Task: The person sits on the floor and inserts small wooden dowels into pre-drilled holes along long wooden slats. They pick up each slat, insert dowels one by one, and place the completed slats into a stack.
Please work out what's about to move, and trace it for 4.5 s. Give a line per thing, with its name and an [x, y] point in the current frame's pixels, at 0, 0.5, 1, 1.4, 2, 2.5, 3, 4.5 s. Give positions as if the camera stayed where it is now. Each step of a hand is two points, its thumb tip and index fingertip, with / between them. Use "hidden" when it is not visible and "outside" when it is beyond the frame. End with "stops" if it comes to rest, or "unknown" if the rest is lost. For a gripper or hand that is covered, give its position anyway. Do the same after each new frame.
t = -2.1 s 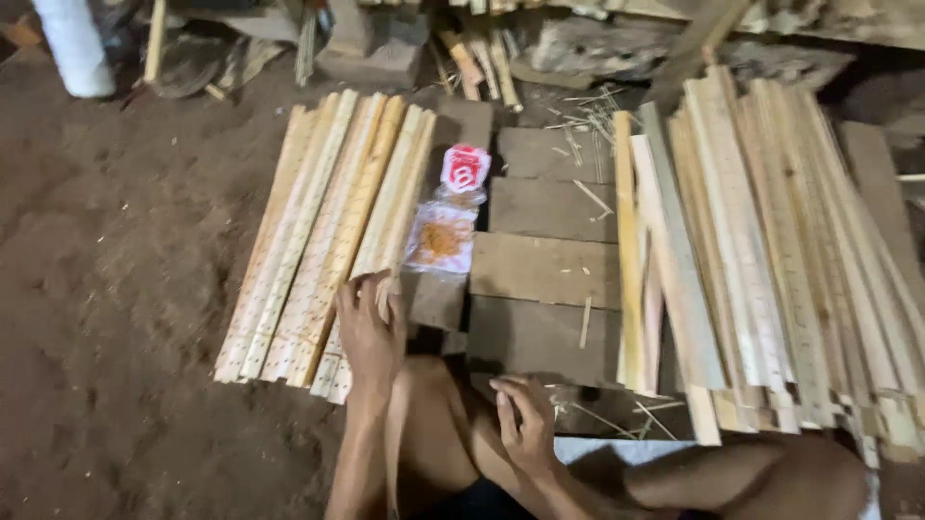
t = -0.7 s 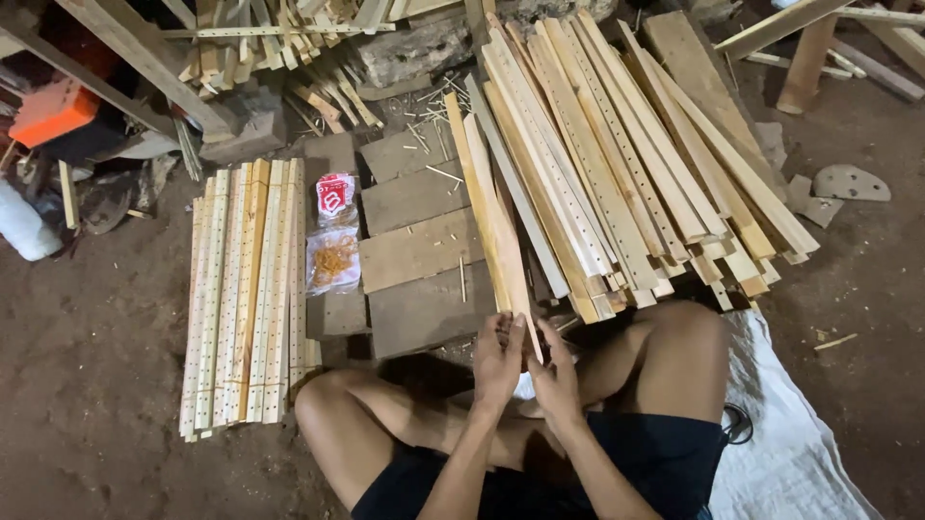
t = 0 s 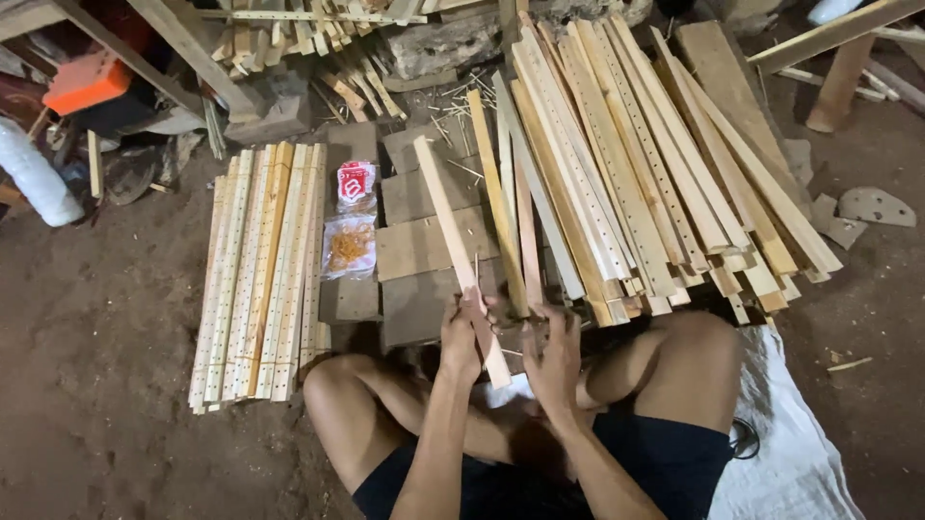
pale pinkish drilled slat: [462, 260] [455, 270] [459, 275] [458, 278] [455, 276] [445, 247] [503, 296] [344, 380]
yellow drilled slat: [496, 202] [493, 199] [483, 231] [479, 249] [472, 273] [469, 244] [529, 302] [388, 392]
left hand: [466, 290]/[476, 295] [466, 299]/[473, 308] [478, 299]/[464, 309] [473, 313]/[465, 312] [471, 312]/[486, 315] [457, 332]/[470, 339] [428, 452]/[420, 425] [371, 391]/[368, 391]
right hand: [523, 332]/[534, 311] [510, 313]/[531, 300] [509, 354]/[520, 335] [507, 359]/[512, 336] [494, 396]/[501, 372] [514, 326]/[510, 296] [573, 188]/[585, 129] [330, 257]/[330, 250]

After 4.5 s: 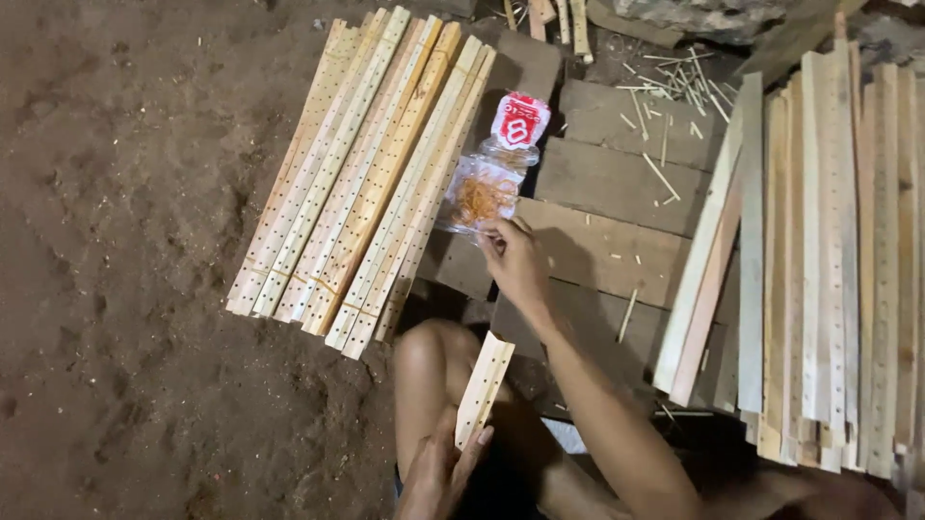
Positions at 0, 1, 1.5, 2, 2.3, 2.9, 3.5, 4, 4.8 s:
pale pinkish drilled slat: [467, 419] [558, 489] outside outside outside outside outside outside outside
yellow drilled slat: [478, 420] [571, 496] outside outside outside outside outside outside outside
orange rubber band: [484, 228] [627, 387] outside outside outside outside outside outside outside
left hand: [485, 437]/[475, 428] [587, 505]/[578, 477] outside outside outside outside outside outside outside
right hand: [481, 238]/[483, 230] [605, 470]/[594, 450] outside/[738, 477] outside outside outside/[831, 519] outside outside outside

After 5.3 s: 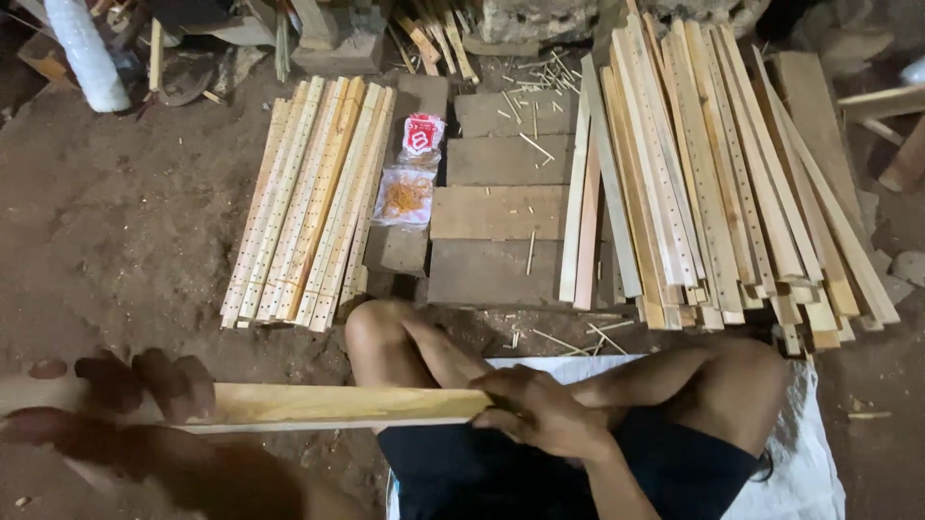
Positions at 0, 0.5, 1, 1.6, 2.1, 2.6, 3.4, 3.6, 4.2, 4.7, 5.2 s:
pale pinkish drilled slat: [267, 426] [365, 376] [415, 383] [434, 334] [410, 308] [400, 300] [402, 319] [399, 319] [469, 354] [517, 387] [495, 354]
yellow drilled slat: [267, 403] [361, 360] [411, 369] [420, 331] [400, 308] [390, 300] [391, 319] [389, 319] [457, 350] [510, 375] [481, 350]
orange rubber band: hidden hidden hidden hidden hidden hidden [409, 187] [414, 194] [506, 333] [544, 340] [535, 359]
left hand: [85, 404]/[133, 401] [173, 420]/[203, 388] [458, 403]/[423, 347] [437, 350]/[418, 336] [416, 310]/[414, 306] [407, 304]/[384, 279] [410, 326]/[392, 292] [409, 319]/[383, 285] [485, 353]/[487, 338] [530, 394]/[501, 349] [509, 366]/[497, 324]
right hand: [478, 426]/[480, 402] [556, 337]/[563, 288] [433, 383]/[430, 343] [433, 275]/[414, 248] [386, 204]/[386, 197] [407, 201]/[405, 198] [410, 189]/[408, 187] [417, 199]/[412, 199] [541, 335]/[534, 336] [550, 363]/[540, 311] [576, 397]/[588, 406]

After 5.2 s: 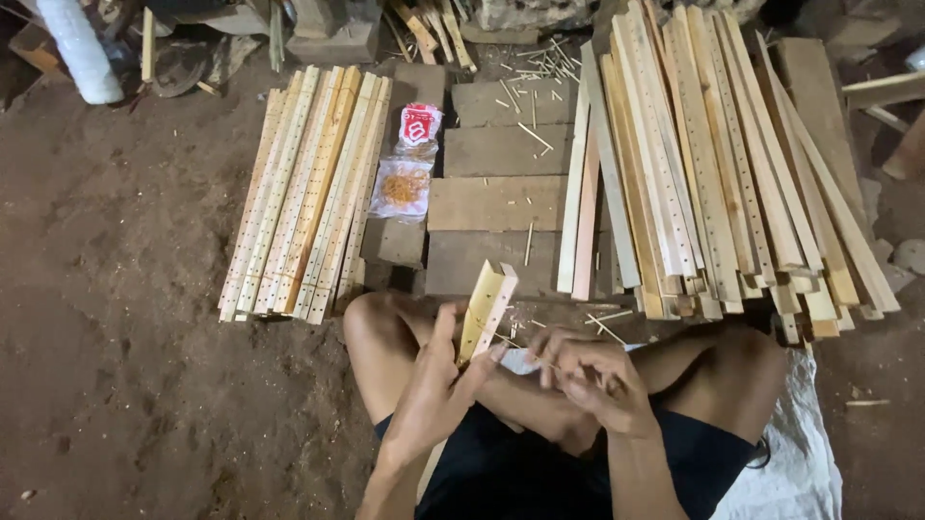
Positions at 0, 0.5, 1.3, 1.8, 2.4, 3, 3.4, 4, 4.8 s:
pale pinkish drilled slat: [481, 347] [505, 350] [511, 345] [502, 345] [430, 361] [423, 230] [310, 169] [300, 165] [303, 195]
yellow drilled slat: [468, 342] [491, 343] [496, 338] [487, 338] [417, 360] [413, 226] [302, 168] [293, 164] [297, 192]
orange rubber band: [520, 351] [535, 329] [503, 332] [491, 337] [421, 281] [438, 98] hidden hidden hidden
left hand: [495, 358]/[484, 317] [516, 361]/[487, 313] [514, 365]/[480, 312] [505, 367]/[466, 298] [440, 301]/[419, 281] [362, 388]/[344, 370] [291, 285]/[270, 274] [276, 255]/[257, 235] [488, 291]/[486, 268]
right hand: [559, 388]/[572, 397] [569, 321]/[559, 273] [504, 362]/[501, 334] [504, 363]/[498, 321] [413, 440]/[404, 408] [389, 229]/[384, 227] [287, 217]/[281, 170] [286, 237]/[271, 208] [516, 274]/[522, 251]

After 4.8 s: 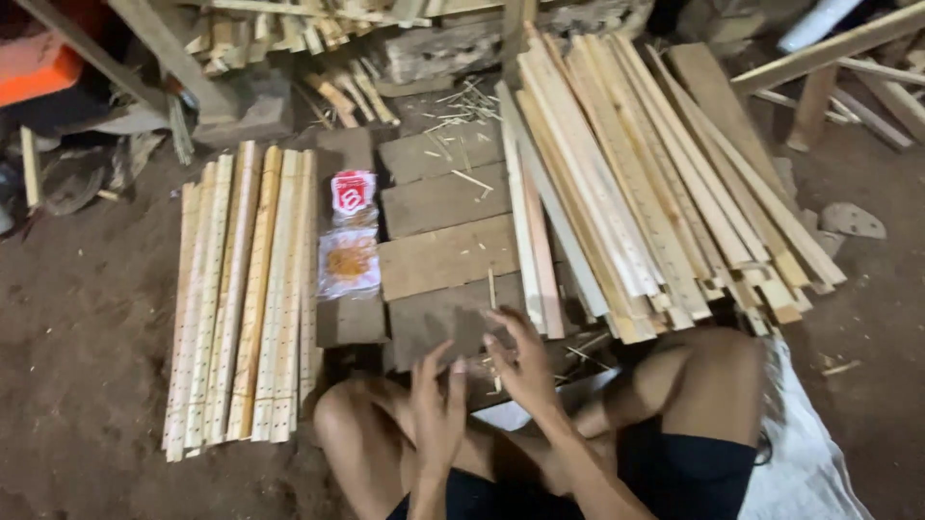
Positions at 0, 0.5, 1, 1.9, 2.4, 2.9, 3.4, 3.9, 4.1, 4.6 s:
cream drilled slat: [585, 181] [585, 181] [585, 181] [545, 232] [552, 236] [558, 236] [561, 234] [560, 230] [564, 234] [583, 236]
tan drilled slat: hidden [694, 177] [694, 177] [694, 177] [694, 177] [694, 177] [699, 183] [697, 190] [695, 200] [733, 184]
left hand: [460, 369]/[453, 343] [638, 339]/[633, 316] [692, 323]/[681, 304] [604, 306]/[608, 295] [611, 311]/[613, 297] [615, 313]/[615, 302] [623, 310]/[625, 302] [632, 297]/[625, 286] [645, 294]/[645, 279] [665, 280]/[662, 272]
right hand: [486, 340]/[487, 313] [661, 312]/[668, 294] [711, 310]/[714, 301] [720, 321]/[718, 326] [733, 268]/[764, 252] [719, 266]/[745, 245] [678, 293]/[702, 275] [671, 339]/[683, 305] [691, 337]/[689, 305] [742, 320]/[731, 297]

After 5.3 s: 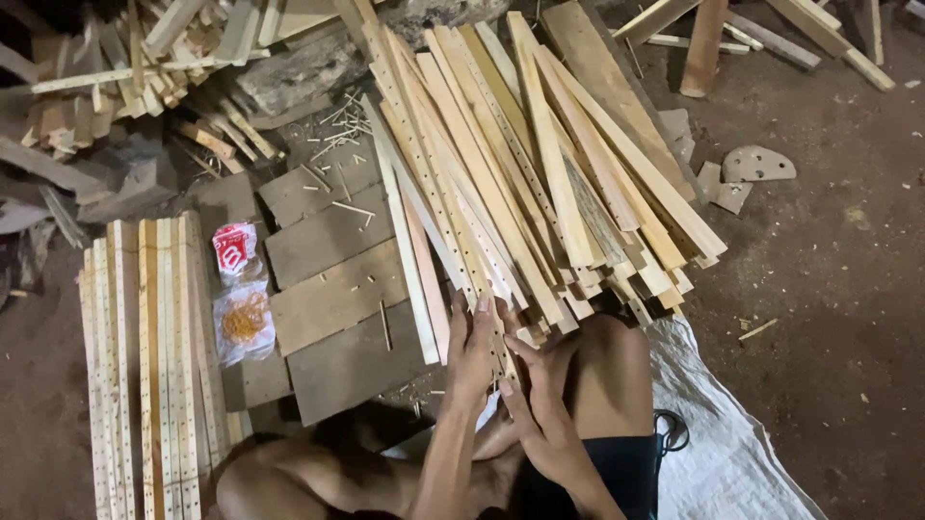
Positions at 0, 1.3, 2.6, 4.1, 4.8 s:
cream drilled slat: [439, 224] [391, 287] [371, 429] [312, 512] [319, 506]
tan drilled slat: [448, 214] [402, 288] [386, 441] outside [314, 516]
left hand: [482, 310]/[467, 294] [427, 471]/[440, 480] outside/[343, 509] outside outside
right hand: [506, 388]/[507, 342] [338, 366]/[322, 319] [394, 388]/[301, 351] [340, 432]/[339, 387] [343, 420]/[347, 383]

